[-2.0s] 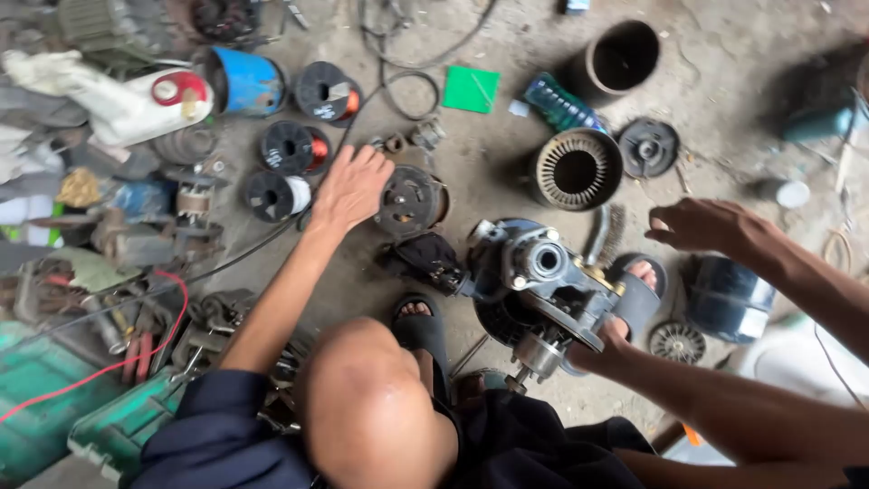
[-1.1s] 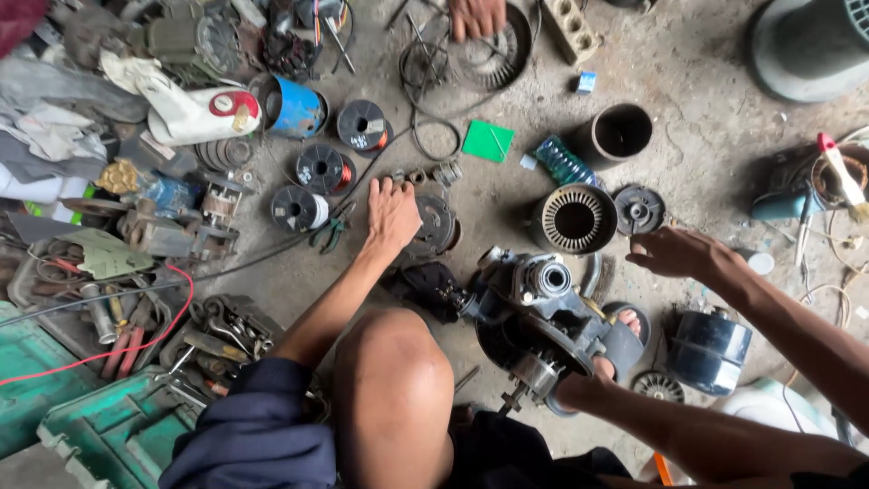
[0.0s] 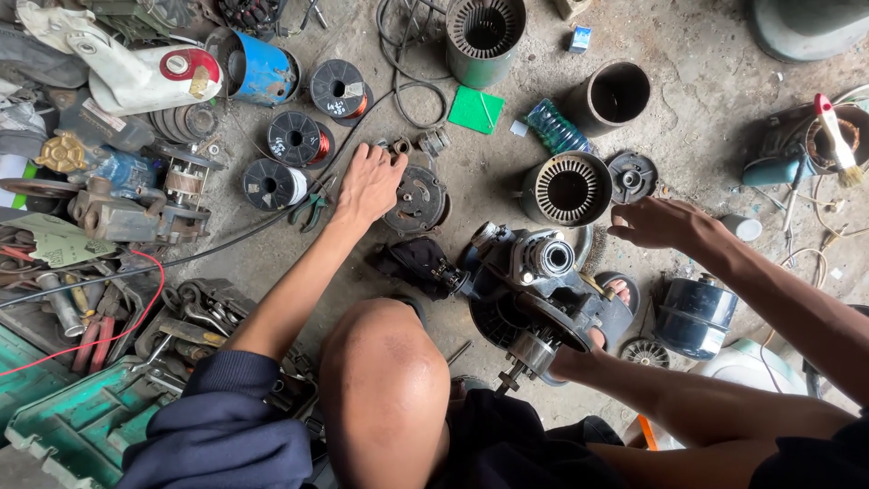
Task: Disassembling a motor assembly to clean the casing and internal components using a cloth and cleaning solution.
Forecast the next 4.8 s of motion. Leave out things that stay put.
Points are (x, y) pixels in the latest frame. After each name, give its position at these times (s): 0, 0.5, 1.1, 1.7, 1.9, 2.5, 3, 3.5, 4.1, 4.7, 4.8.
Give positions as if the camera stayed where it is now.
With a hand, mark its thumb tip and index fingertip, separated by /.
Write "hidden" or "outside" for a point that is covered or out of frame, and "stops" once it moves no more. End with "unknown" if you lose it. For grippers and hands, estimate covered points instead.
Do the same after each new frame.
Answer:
left hand: (385, 174)/(397, 159) (383, 172)/(393, 161) (390, 172)/(391, 155) (399, 159)/(387, 175) (392, 164)/(381, 151) (395, 175)/(389, 176) (403, 175)/(395, 181) (414, 172)/(399, 168) (413, 176)/(417, 160) (420, 180)/(416, 165) (423, 179)/(418, 160)
right hand: (613, 230)/(615, 221) (615, 230)/(615, 220) (616, 227)/(617, 218) (618, 225)/(622, 219) (623, 227)/(626, 219) (627, 228)/(630, 221) (494, 139)/(503, 132) (447, 172)/(461, 181) (460, 181)/(462, 178) (455, 179)/(469, 169) (456, 179)/(460, 172)

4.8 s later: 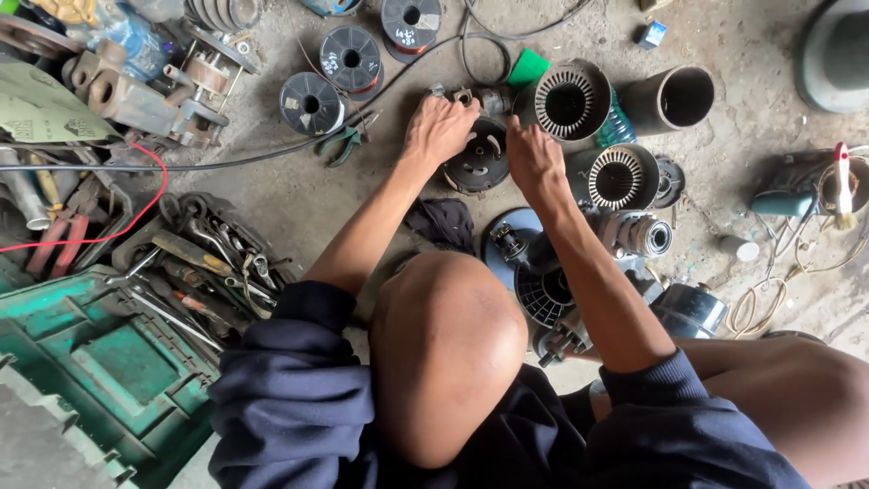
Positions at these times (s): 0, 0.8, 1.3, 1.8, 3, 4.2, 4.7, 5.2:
gray pump assembly with rotor and shaft: (618, 272) (618, 272) (618, 272) (618, 272) (583, 247) (731, 295) outside hidden
left hand: (469, 128)/(470, 105) (460, 122)/(465, 112) (465, 119)/(461, 110) (471, 116)/(451, 114) (202, 238)/(231, 248) outside outside (367, 448)/(379, 457)
right hand: (513, 137)/(516, 130) (511, 135)/(514, 126) (511, 139)/(513, 136) (511, 135)/(510, 131) (557, 320)/(570, 332) outside outside unknown

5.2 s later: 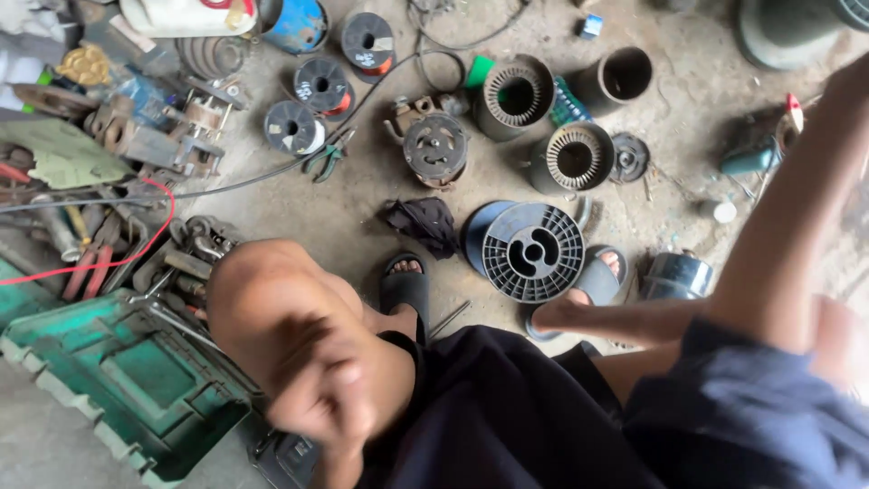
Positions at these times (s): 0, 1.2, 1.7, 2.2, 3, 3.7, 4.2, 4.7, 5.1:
rusty pump housing with round slotted black cover: (433, 145) (430, 130) (547, 202) (551, 238) (553, 264) (581, 251) (580, 262) (593, 269) (587, 268)
left hand: (352, 345)/(366, 361) (421, 124)/(417, 138) (539, 201)/(532, 208) (558, 235)/(534, 245) (558, 266)/(533, 267) (593, 269)/(561, 209) (559, 224)/(552, 210) (564, 231)/(556, 218) (557, 225)/(548, 219)

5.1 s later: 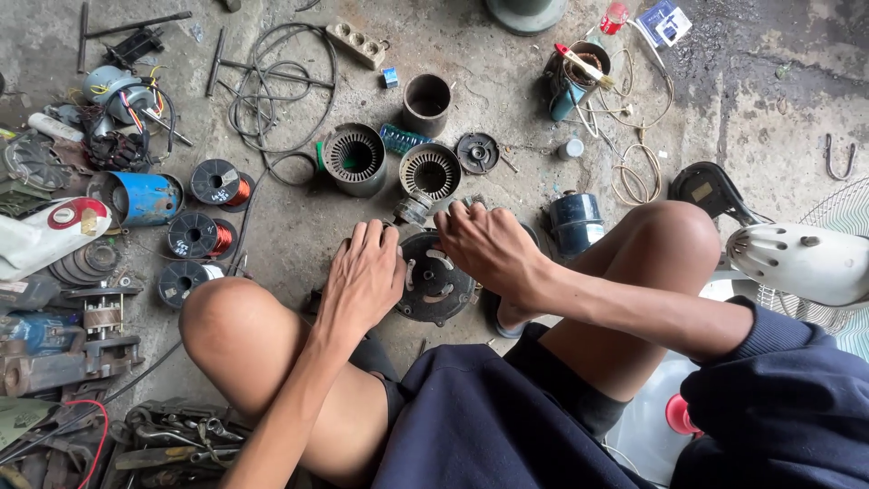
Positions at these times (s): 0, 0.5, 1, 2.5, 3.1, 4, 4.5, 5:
right hand: (494, 284)/(448, 213) (460, 238)/(458, 224) (459, 236)/(455, 219) (455, 232)/(441, 220) (463, 222)/(456, 207) stops

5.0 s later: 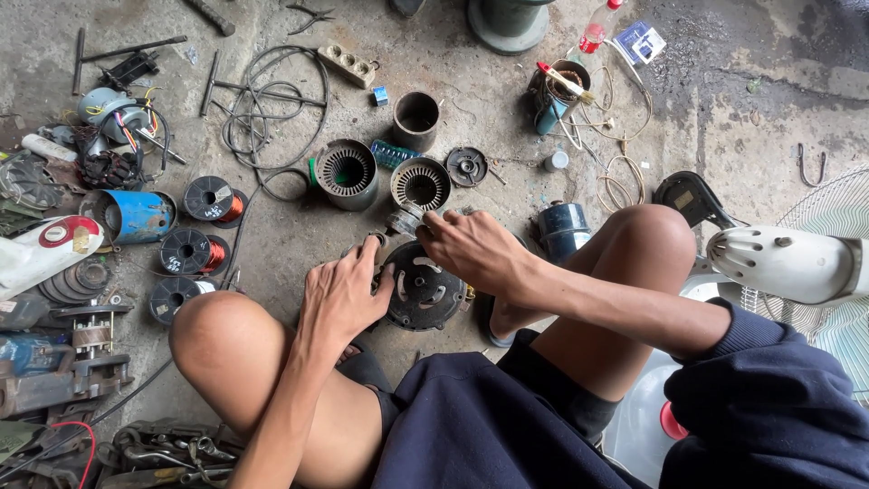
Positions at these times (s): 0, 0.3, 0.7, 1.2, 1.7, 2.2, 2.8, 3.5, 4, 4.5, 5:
thin metal rod: hidden hidden hidden hidden (397, 212) (377, 230) (359, 210) (380, 244) (395, 218) hidden hidden
left hand: (391, 265)/(375, 258) (388, 263)/(377, 265) (389, 261)/(376, 265) (384, 262)/(362, 273) (319, 247)/(310, 260) (331, 251)/(329, 239) (304, 224)/(305, 216) (344, 245)/(344, 234) (372, 243)/(371, 232) (381, 192)/(387, 179) (219, 244)/(240, 260)
right hand: (444, 243)/(437, 237) (445, 242)/(435, 238) (437, 253)/(440, 239) (440, 246)/(444, 232) (425, 182)/(426, 169) (442, 167)/(437, 151) (418, 210)/(431, 210) (404, 255)/(408, 226) (408, 199)/(402, 186) (372, 181)/(373, 169) (424, 168)/(419, 149)

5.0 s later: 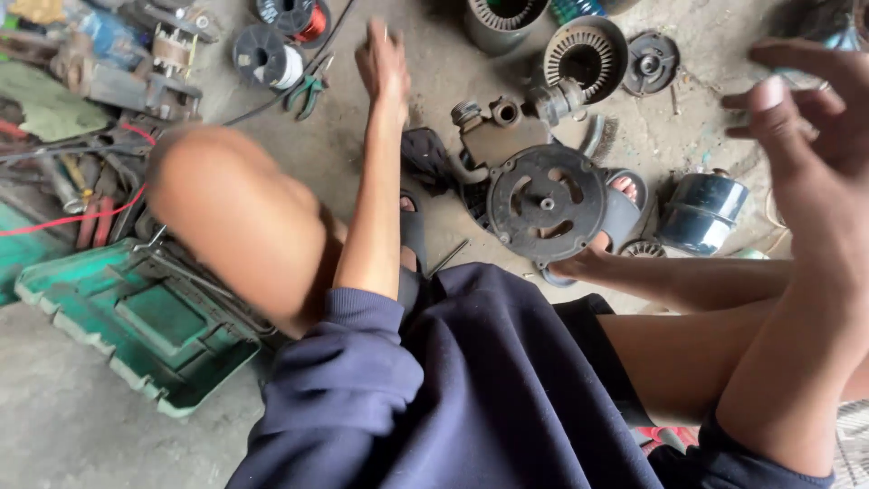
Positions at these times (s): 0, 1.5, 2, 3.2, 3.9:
rusty pump housing with round slotted black cover: (540, 194) (564, 192) (567, 192) (576, 180) (568, 178)
left hand: (375, 24)/(387, 56) (559, 162)/(549, 181) (568, 167)/(555, 189) (553, 155)/(556, 157) (550, 158)/(558, 153)
right hand: (753, 94)/(765, 51) (607, 182)/(611, 186) (584, 202)/(610, 158) (640, 180)/(636, 202) (622, 196)/(619, 208)

